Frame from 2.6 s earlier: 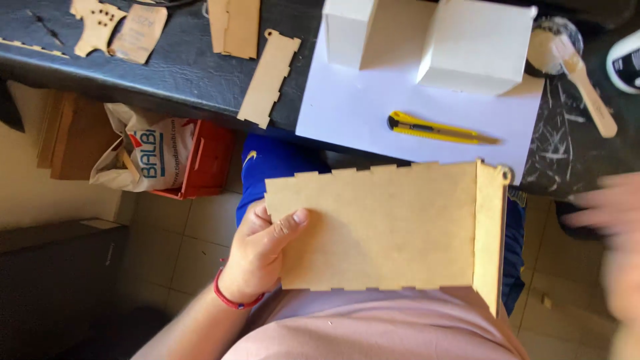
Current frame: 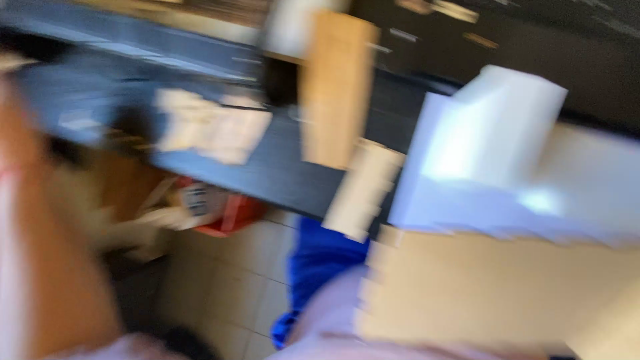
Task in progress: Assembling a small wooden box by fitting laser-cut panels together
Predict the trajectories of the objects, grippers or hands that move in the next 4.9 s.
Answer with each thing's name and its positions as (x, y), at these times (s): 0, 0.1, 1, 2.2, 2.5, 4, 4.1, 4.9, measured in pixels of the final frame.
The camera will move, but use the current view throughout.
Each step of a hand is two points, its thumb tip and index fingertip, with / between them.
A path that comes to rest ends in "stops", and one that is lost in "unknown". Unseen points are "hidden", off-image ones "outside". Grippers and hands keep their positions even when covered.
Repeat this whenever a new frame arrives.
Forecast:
large wooden panel with attached end piece: (505, 292) (491, 278) outside outside (559, 349) outside outside outside
long notched wooden side panel: (342, 90) (342, 90) (342, 90) (342, 90) (342, 90) (334, 210) (391, 259) outside
right hand: (555, 266)/(553, 233) (599, 309)/(600, 282) outside outside/(609, 345) outside/(588, 359) outside outside outside

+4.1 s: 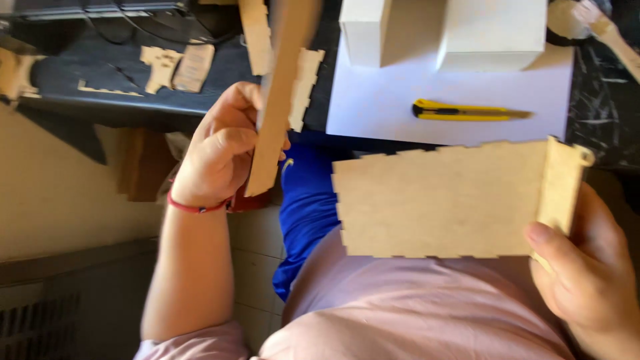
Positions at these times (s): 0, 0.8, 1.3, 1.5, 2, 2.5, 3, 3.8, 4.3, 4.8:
large wooden panel with attached end piece: (450, 202) (408, 223) (410, 224) (409, 226) (411, 229) (414, 236) (421, 238) (422, 241) (426, 233) (425, 239)
long notched wooden side panel: (280, 95) (393, 164) (400, 168) (403, 172) (407, 177) (407, 184) (411, 185) (411, 191) (420, 181) (416, 181)
left hand: (256, 138)/(264, 109) (342, 164)/(383, 169) (353, 170)/(393, 171) (359, 176)/(392, 178) (357, 181)/(392, 182) (385, 209)/(395, 182) (378, 195)/(380, 189) (383, 204)/(401, 186) (385, 199)/(404, 179) (388, 194)/(409, 180)
right hand: (534, 227)/(536, 171) (500, 238)/(489, 184) (502, 240)/(492, 182) (500, 243)/(490, 186) (502, 247)/(490, 194) (507, 247)/(486, 198) (510, 253)/(488, 195) outside outside unknown

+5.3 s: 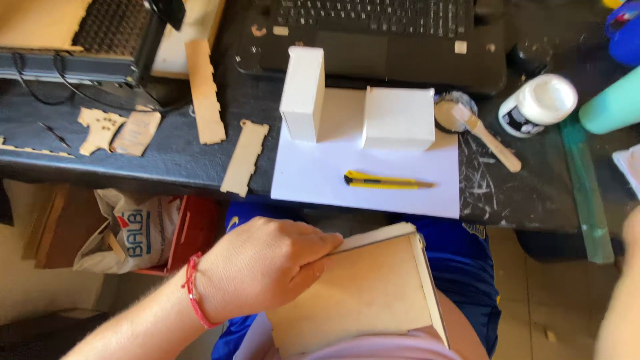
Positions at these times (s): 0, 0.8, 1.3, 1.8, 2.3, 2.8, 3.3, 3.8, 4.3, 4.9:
large wooden panel with attached end piece: (352, 295) (361, 291) (364, 292) (365, 293) (366, 292) (371, 292) (372, 292) (373, 298) (374, 303) (378, 326)
long notched wooden side panel: (340, 245) (351, 246) (354, 245) (358, 247) (364, 245) (366, 245) (369, 245) (369, 254) (370, 260) (372, 286)
left hand: (328, 257)/(342, 244) (331, 258)/(349, 245) (332, 254)/(351, 241) (329, 260)/(339, 253) (317, 256)/(321, 262) (322, 254)/(337, 251) (336, 253)/(325, 258) (337, 264)/(327, 269) (335, 270)/(327, 274) (331, 301)/(342, 297)

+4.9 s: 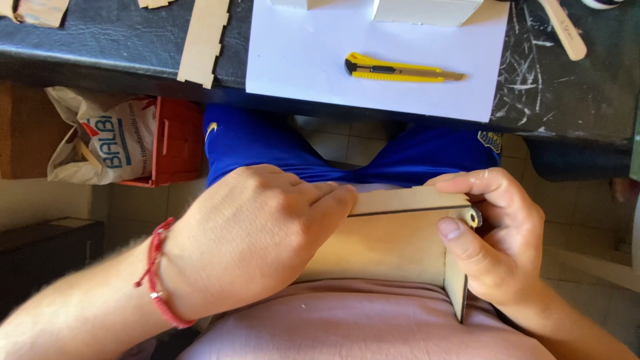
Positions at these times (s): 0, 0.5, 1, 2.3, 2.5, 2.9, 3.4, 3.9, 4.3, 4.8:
large wooden panel with attached end piece: (372, 247) (375, 252) (376, 251) outside outside (610, 97) outside outside outside outside
long notched wooden side panel: (368, 202) (370, 209) (388, 211) outside outside (621, 102) outside outside outside outside
yellow utility knife: (402, 70) (402, 70) (402, 70) (402, 70) (402, 70) (395, 61) (361, 42) stops
left hand: (315, 219)/(329, 214) (331, 226)/(336, 225) (268, 292)/(318, 137) (540, 25)/outside (520, 31)/outside (402, 66)/(432, 55) (581, 100)/(602, 11) (576, 82)/(587, 13) (561, 98)/(577, 26) (563, 91)/(577, 21)
right hand: (445, 224)/(448, 190) (445, 229)/(448, 200) (502, 240)/(515, 198) outside outside outside outside (617, 62)/outside outside outside

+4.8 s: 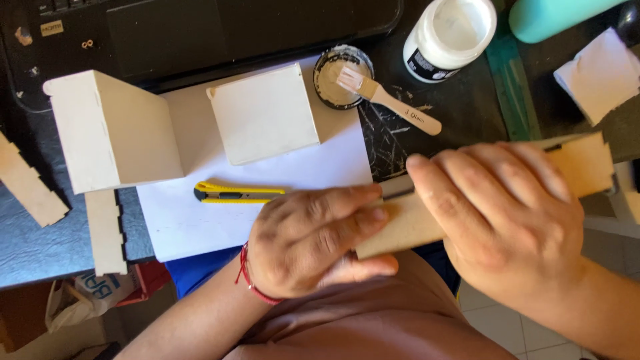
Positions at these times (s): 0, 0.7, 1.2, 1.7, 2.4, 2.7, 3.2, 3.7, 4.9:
large wooden panel with attached end piece: (470, 175) (477, 176) (482, 173) (471, 185) (478, 177) (475, 170) (476, 169) (493, 175) (541, 170)
long notched wooden side panel: (480, 198) (484, 203) (495, 197) (492, 210) (504, 210) (500, 211) (500, 212) (520, 202) (571, 203)
left hand: (394, 269)/(379, 216) (438, 256)/(393, 190) (445, 256)/(396, 191) (450, 272)/(401, 193) (472, 256)/(422, 210) (481, 245)/(424, 202) (483, 248)/(424, 186) (473, 249)/(432, 175) (497, 203)/(512, 177)
right hand: (454, 183)/(414, 161) (439, 188)/(416, 167) (400, 228)/(420, 167) (503, 193)/(472, 140) (503, 199)/(482, 192) (502, 206)/(481, 199) (506, 209)/(486, 201) (482, 225)/(502, 134) (549, 177)/(534, 175)

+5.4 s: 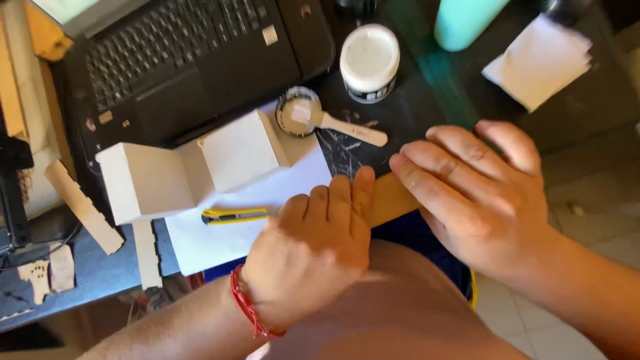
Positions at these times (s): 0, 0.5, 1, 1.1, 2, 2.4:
large wooden panel with attached end piece: (400, 178) (379, 176) (349, 185) (348, 184) (349, 183) (369, 181)
long notched wooden side panel: (415, 188) (384, 180) (355, 189) (354, 189) (352, 190) (372, 186)
left hand: (355, 191)/(365, 162) (315, 256)/(276, 189) (306, 249)/(281, 198) (305, 249)/(281, 196) (313, 248)/(286, 195) (324, 226)/(307, 190)
right hand: (405, 155)/(394, 156) (418, 156)/(387, 145) (371, 207)/(364, 161) (342, 228)/(331, 173) (316, 215)/(288, 168) (471, 198)/(563, 117)

